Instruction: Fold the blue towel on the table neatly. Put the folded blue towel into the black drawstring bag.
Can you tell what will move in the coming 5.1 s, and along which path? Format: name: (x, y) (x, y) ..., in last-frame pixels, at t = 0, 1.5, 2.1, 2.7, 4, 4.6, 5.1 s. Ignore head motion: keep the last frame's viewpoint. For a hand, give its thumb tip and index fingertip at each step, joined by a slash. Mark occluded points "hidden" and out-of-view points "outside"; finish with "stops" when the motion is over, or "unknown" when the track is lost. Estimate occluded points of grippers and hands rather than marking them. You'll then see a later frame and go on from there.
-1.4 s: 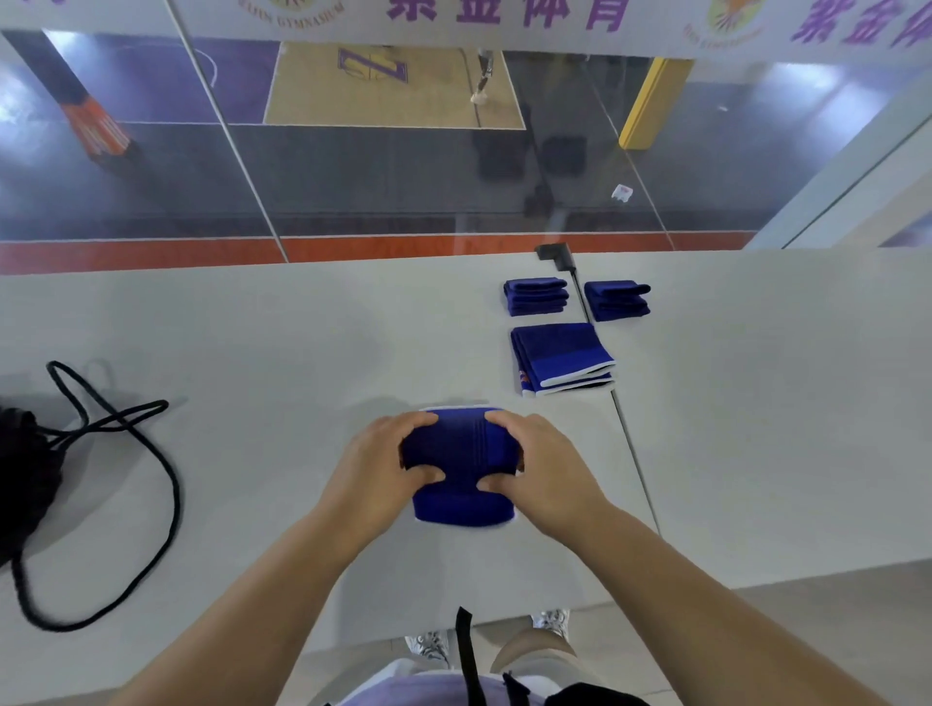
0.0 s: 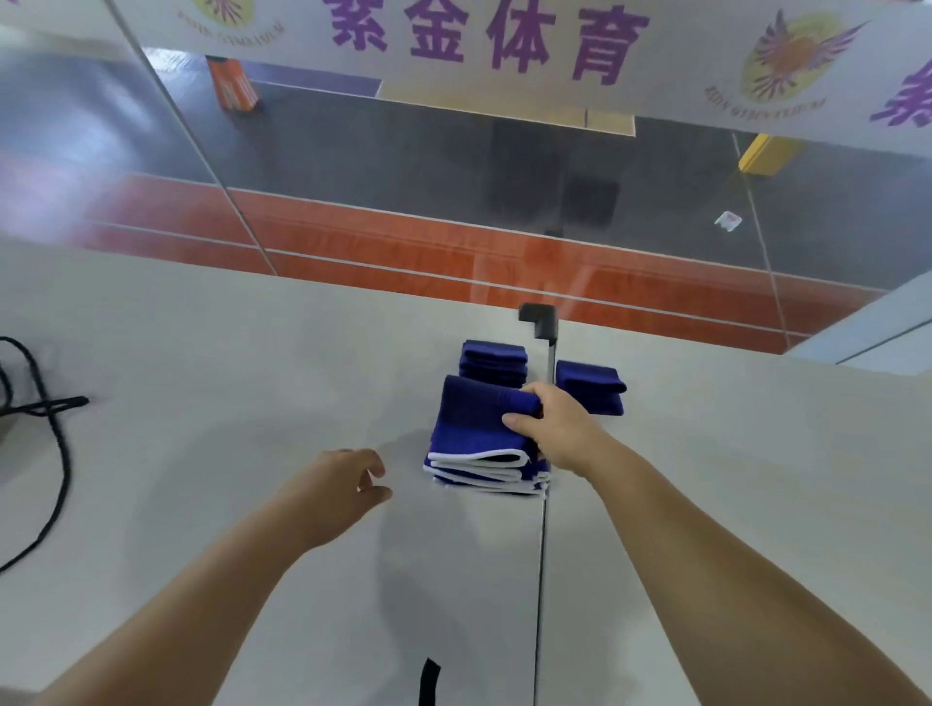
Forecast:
blue towel with white trim: (484, 422) (242, 543) outside outside outside stops
second blue towel with white trim: (488, 477) (213, 518) outside outside outside stops
left hand: (389, 486)/(380, 473) (55, 642)/(66, 610) outside outside outside outside (127, 572)/(158, 532)
right hand: (504, 415)/(510, 405) (265, 545)/(247, 510) outside outside outside outside/(9, 524) (238, 681)/(308, 610)

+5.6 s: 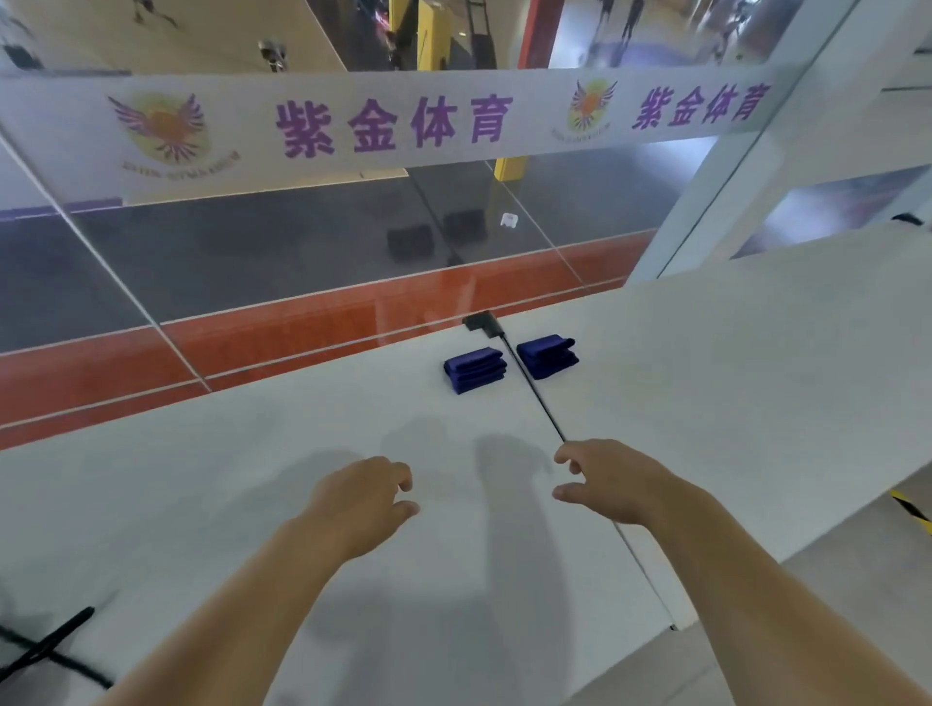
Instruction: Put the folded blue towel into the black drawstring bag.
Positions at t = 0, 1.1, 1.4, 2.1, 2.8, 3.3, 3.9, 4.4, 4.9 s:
small folded navy cloth: (475, 370) (479, 368) (481, 386) (508, 441) (454, 486) outside outside outside outside
small folded navy cloth: (548, 355) (562, 392) (563, 395) (575, 400) (491, 522) outside outside outside outside
left hand: (420, 493)/(411, 476) (467, 346)/(463, 347) (475, 368)/(455, 367) (506, 436)/(494, 417) (444, 506)/(446, 488) outside outside outside outside
right hand: (553, 487)/(555, 457) (564, 394)/(566, 387) (560, 396)/(574, 379) (591, 398)/(584, 374) (500, 499)/(479, 488) outside outside outside outside

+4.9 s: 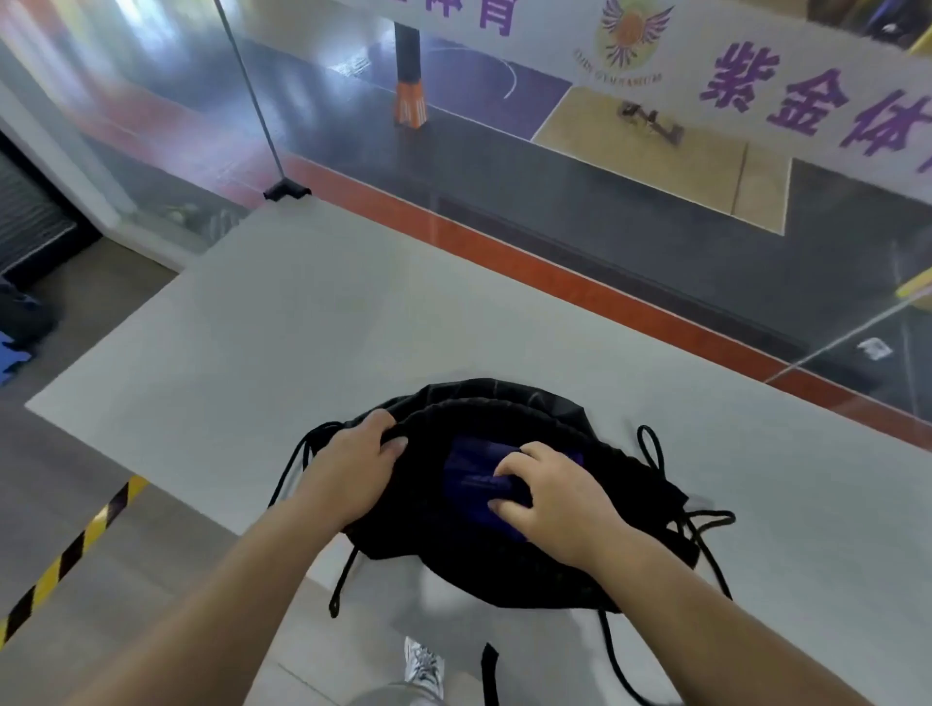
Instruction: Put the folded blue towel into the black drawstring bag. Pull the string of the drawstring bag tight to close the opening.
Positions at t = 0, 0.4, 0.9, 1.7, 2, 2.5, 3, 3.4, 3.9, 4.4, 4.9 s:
blue towel with white trim: (525, 491) (525, 491) (525, 491) (525, 491) (593, 464) hidden hidden hidden hidden hidden hidden
small folded navy cloth: (481, 459) (469, 441) hidden hidden hidden hidden hidden hidden hidden hidden hidden
small folded navy cloth: (478, 498) (470, 466) hidden hidden hidden hidden hidden hidden hidden hidden hidden
black drawstring bag: (488, 498) (478, 488) (503, 494) (506, 499) (542, 491) (590, 347) (583, 313) (577, 371) (528, 383) (531, 385) (530, 391)
left hand: (403, 433)/(400, 433) (411, 403)/(410, 416) (492, 442)/(479, 422) (471, 460)/(458, 441) (472, 369)/(463, 383) (503, 172)/(465, 178) (435, 28)/(402, 52) (752, 198)/(669, 81) (620, 267)/(602, 270) (620, 237)/(598, 237) (574, 267)/(560, 278)
right hand: (487, 495)/(490, 473) (477, 475)/(475, 428) (639, 503)/(662, 457) (668, 536)/(671, 511) (725, 381)/(756, 417) (925, 74)/(895, 150) outside (827, 71)/(822, 104) (823, 211)/(801, 240) (657, 288)/(648, 266) (750, 221)/(756, 277)

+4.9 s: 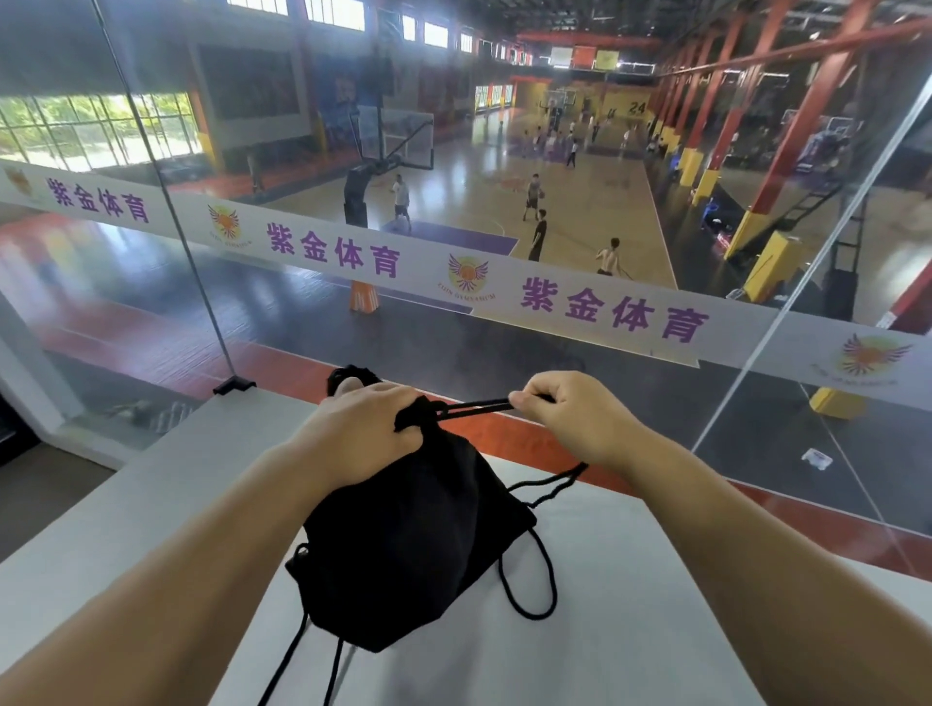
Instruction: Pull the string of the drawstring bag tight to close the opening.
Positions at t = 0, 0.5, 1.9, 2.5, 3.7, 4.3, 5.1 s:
black drawstring bag: (408, 527) (411, 532) (402, 540) (384, 548) (386, 560) (416, 540) (414, 544)
left hand: (418, 428)/(404, 437) (425, 422)/(408, 428) (347, 438)/(332, 426) (273, 415)/(287, 425) (341, 473)/(355, 475) (324, 430)/(318, 447) (387, 421)/(364, 449)
right hand: (511, 388)/(528, 421) (478, 464)/(492, 418) (478, 409)/(468, 383) (387, 467)/(376, 421) (378, 468)/(365, 426) (463, 461)/(455, 434) (447, 465)/(438, 433)

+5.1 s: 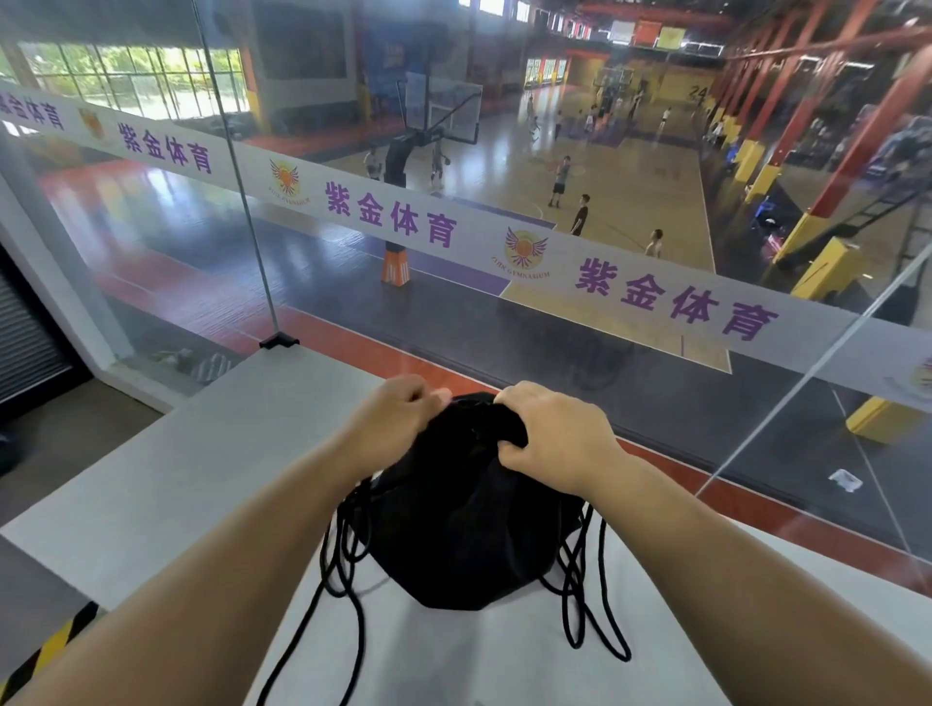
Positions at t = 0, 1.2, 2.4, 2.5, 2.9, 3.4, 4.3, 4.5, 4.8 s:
black drawstring bag: (463, 509) (506, 525) (534, 538) (538, 546) (556, 574) (531, 655) outside hidden hidden
left hand: (444, 388)/(422, 412) (526, 476)/(507, 466) (446, 434)/(432, 476) (458, 452)/(441, 482) (435, 483)/(446, 463) (417, 557)/(425, 546) outside unknown
right hand: (499, 437)/(491, 405) (606, 473)/(605, 482) (644, 448)/(657, 475) (624, 480)/(633, 488) (592, 455)/(591, 420) (450, 537)/(436, 520) outside unknown

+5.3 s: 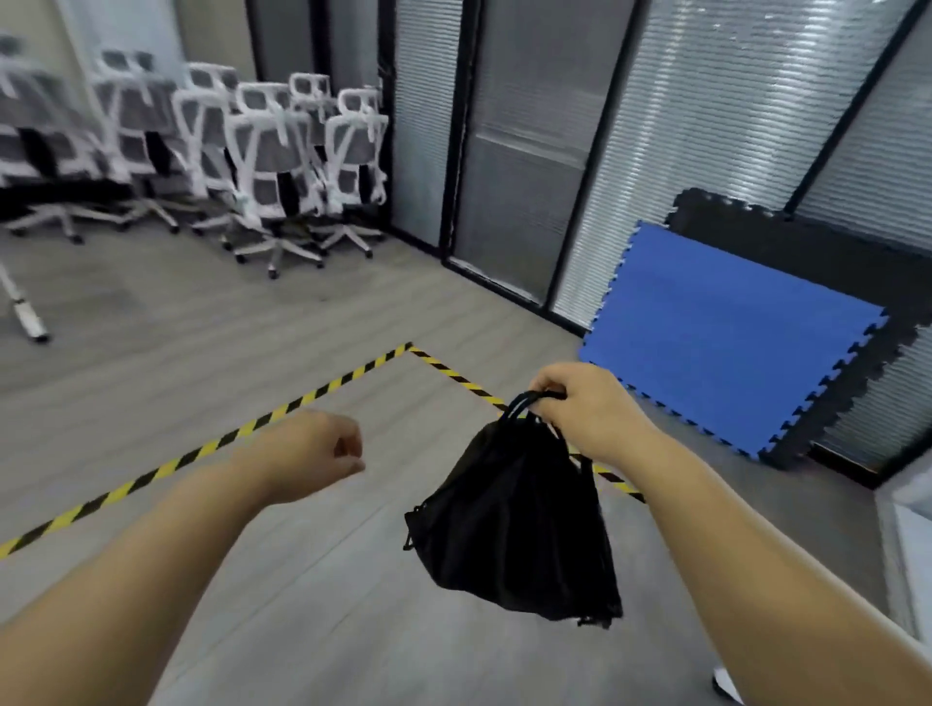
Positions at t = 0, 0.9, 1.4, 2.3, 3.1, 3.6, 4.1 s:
black drawstring bag: (517, 524) outside outside outside outside outside outside
left hand: (367, 459)/(357, 463) outside outside outside outside outside outside
right hand: (528, 399)/(528, 406) outside outside outside outside outside outside

